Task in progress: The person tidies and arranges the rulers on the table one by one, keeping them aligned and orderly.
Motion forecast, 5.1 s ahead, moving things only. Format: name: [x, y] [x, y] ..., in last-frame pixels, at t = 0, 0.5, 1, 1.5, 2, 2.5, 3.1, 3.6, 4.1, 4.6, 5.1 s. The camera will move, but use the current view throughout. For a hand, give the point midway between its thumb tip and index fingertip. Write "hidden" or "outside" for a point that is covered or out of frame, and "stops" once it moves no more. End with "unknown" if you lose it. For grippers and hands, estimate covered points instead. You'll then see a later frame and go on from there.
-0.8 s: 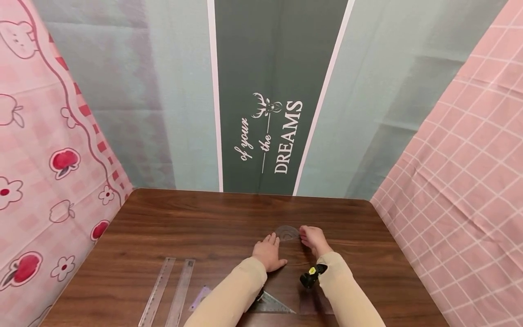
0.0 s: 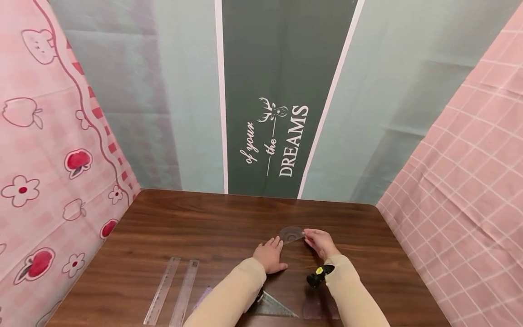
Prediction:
clear gray semicircular protractor: [292, 234] [293, 236] [294, 240] [297, 247] [299, 250] [303, 253] [306, 258] [311, 260] [316, 263] [324, 266] [331, 271]
left hand: [290, 257] [296, 246] [291, 234] [290, 240] [290, 242] unknown
right hand: [311, 235] [313, 240] [314, 245] [319, 250] [323, 255] [327, 258] [332, 264] [336, 267] [341, 272] [349, 276] [356, 281]

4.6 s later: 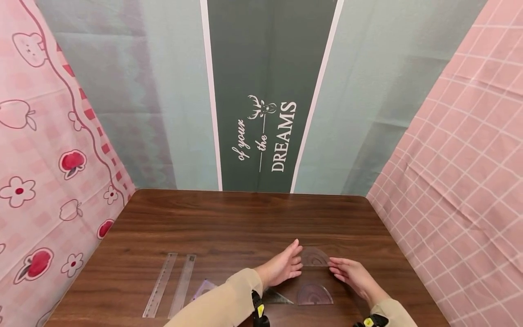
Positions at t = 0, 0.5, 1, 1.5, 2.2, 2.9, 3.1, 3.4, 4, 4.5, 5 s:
clear gray semicircular protractor: [314, 257] [321, 262] [326, 265] [333, 271] [337, 278] [341, 281] [343, 282] [346, 285] [349, 289] stops
left hand: [306, 247] [313, 251] [319, 254] [326, 259] [333, 265] [340, 269] [342, 271] [346, 277] [351, 282] [353, 284] [355, 286]
right hand: [339, 267] [345, 271] [350, 275] [356, 279] [360, 285] [366, 289] [369, 291] [372, 293] [375, 294] stops

